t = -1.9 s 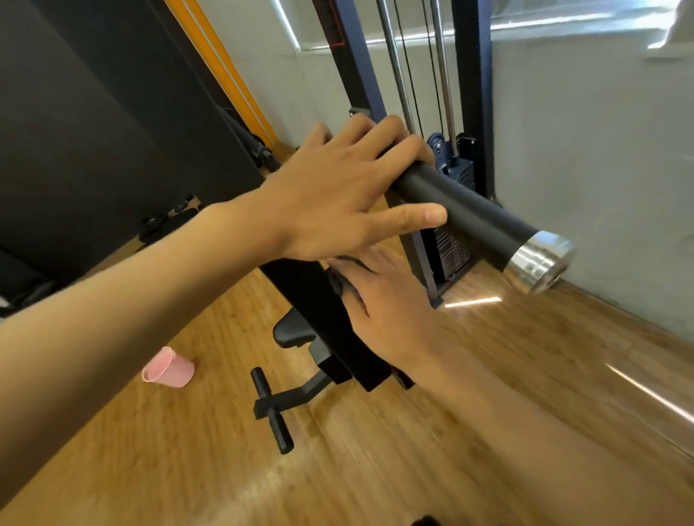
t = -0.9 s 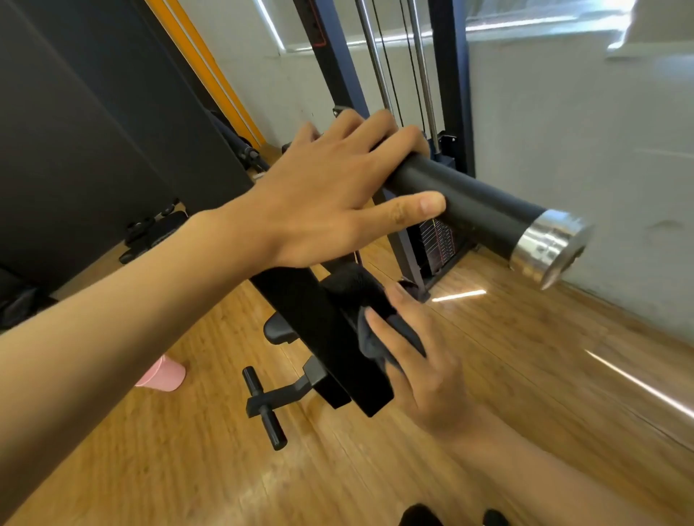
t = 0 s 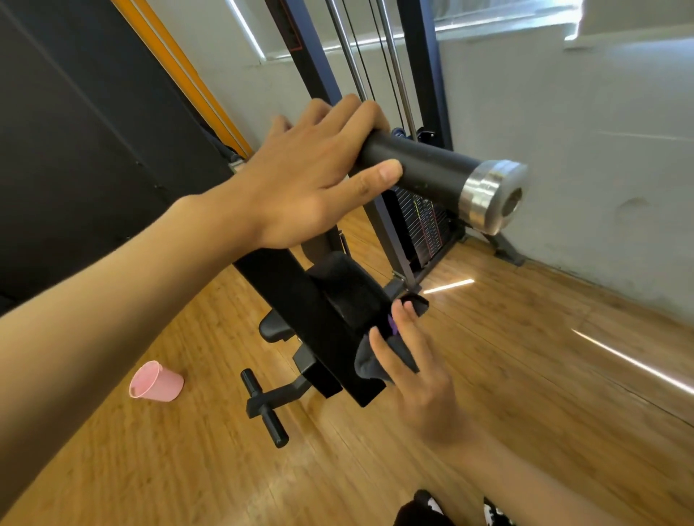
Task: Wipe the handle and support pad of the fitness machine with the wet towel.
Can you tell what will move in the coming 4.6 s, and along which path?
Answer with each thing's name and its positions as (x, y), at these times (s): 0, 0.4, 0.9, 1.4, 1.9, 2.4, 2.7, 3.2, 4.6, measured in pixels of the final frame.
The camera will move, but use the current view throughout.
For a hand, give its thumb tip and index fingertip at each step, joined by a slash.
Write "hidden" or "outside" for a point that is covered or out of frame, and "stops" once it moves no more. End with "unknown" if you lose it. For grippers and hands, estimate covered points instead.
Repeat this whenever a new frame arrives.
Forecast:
gray and purple towel: (382, 352) (362, 342) (348, 293) (353, 288) (318, 225) (314, 222) (301, 213) (359, 291) (311, 261)
black machine arm with chrome-capped handle: (423, 171) (420, 186) (400, 164) (381, 165) (351, 143) (352, 143) (356, 149) (378, 163) (394, 168)
left hand: (395, 157)/(383, 141) (390, 177)/(385, 153) (374, 156)/(375, 129) (362, 163)/(361, 120) (338, 132)/(350, 95) (343, 139)/(343, 94) (348, 135)/(343, 98) (366, 149)/(365, 113) (372, 160)/(373, 118)
right hand: (373, 345)/(368, 315) (360, 338)/(349, 311) (352, 283)/(343, 253) (353, 299)/(347, 265) (319, 241)/(313, 206) (317, 230)/(309, 205) (306, 216)/(304, 193) (359, 289)/(358, 259) (325, 260)/(311, 237)

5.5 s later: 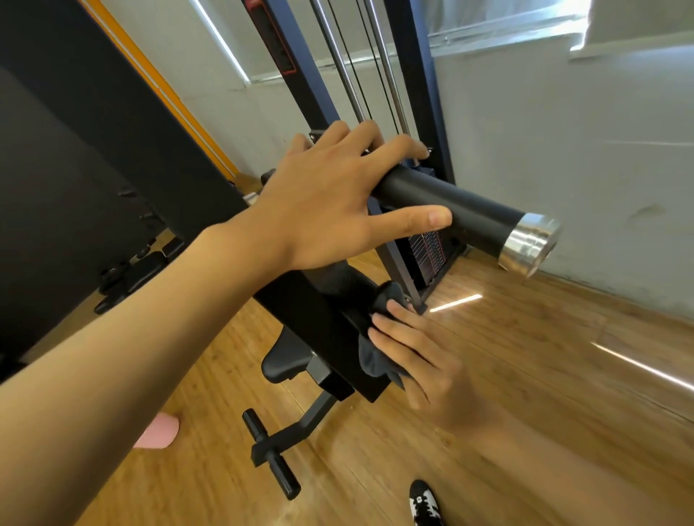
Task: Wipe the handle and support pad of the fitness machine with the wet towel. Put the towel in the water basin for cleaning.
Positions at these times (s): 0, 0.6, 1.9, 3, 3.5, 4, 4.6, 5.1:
gray and purple towel: (380, 336) (413, 400) (409, 372) (158, 521) outside outside (14, 416) (36, 404)
black machine arm with chrome-capped handle: (450, 210) (459, 224) (438, 210) hidden hidden hidden hidden hidden
left hand: (435, 204)/(421, 149) (459, 218)/(423, 173) (443, 202)/(408, 160) outside outside outside outside (30, 405)/(43, 405)
right hand: (393, 339)/(374, 317) (412, 386)/(409, 356) (400, 367)/(404, 340) outside/(150, 495) outside outside (6, 424)/(13, 420) (35, 406)/(27, 403)

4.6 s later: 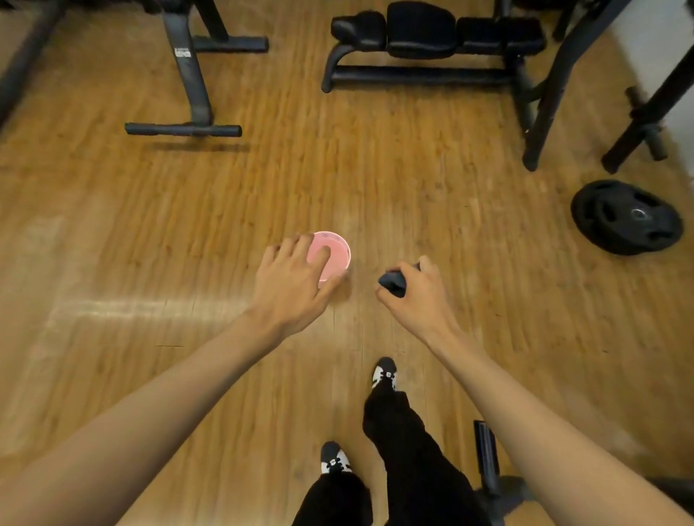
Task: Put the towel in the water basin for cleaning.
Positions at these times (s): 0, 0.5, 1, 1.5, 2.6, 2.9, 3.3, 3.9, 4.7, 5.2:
gray and purple towel: (394, 282) (332, 197) (310, 210) (315, 205) (318, 213) (324, 217) (316, 209) (331, 211) (319, 198) (317, 199)
left hand: (337, 269)/(317, 262) (325, 190)/(332, 201) (309, 203)/(303, 208) (307, 200)/(310, 195) (312, 213)/(318, 201) (326, 209)/(329, 209) (317, 193)/(317, 195) (306, 205)/(307, 201) (298, 189)/(296, 192) (298, 191)/(298, 190)
right hand: (378, 286)/(384, 282) (333, 202)/(323, 181) (316, 208)/(316, 206) (320, 192)/(323, 193) (331, 201)/(326, 191) (323, 199)/(320, 190) (328, 192)/(324, 195) (341, 183)/(337, 187) (339, 182)/(335, 182) (337, 191)/(339, 189)

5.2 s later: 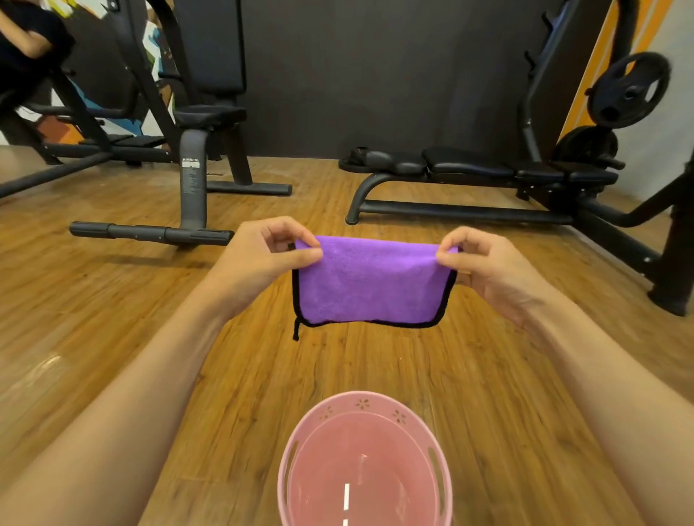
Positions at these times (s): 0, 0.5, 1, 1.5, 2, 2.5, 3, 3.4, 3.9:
gray and purple towel: (372, 282) (373, 299) (408, 327) (375, 312) (379, 327) (388, 270) (387, 289) (427, 424) (431, 466)
left hand: (318, 253)/(317, 248) (326, 272)/(319, 269) (402, 295)/(419, 294) (368, 280)/(378, 261) (365, 308)/(374, 293) (368, 242)/(372, 230) (372, 257)/(384, 253) (389, 416)/(400, 406) (419, 468)/(400, 423)
right hand: (435, 256)/(437, 253) (423, 275)/(425, 275) (409, 249)/(400, 255) (389, 288)/(377, 288) (400, 307)/(384, 289) (433, 241)/(426, 244) (407, 278)/(407, 260) (445, 389)/(438, 401) (461, 429)/(463, 420)

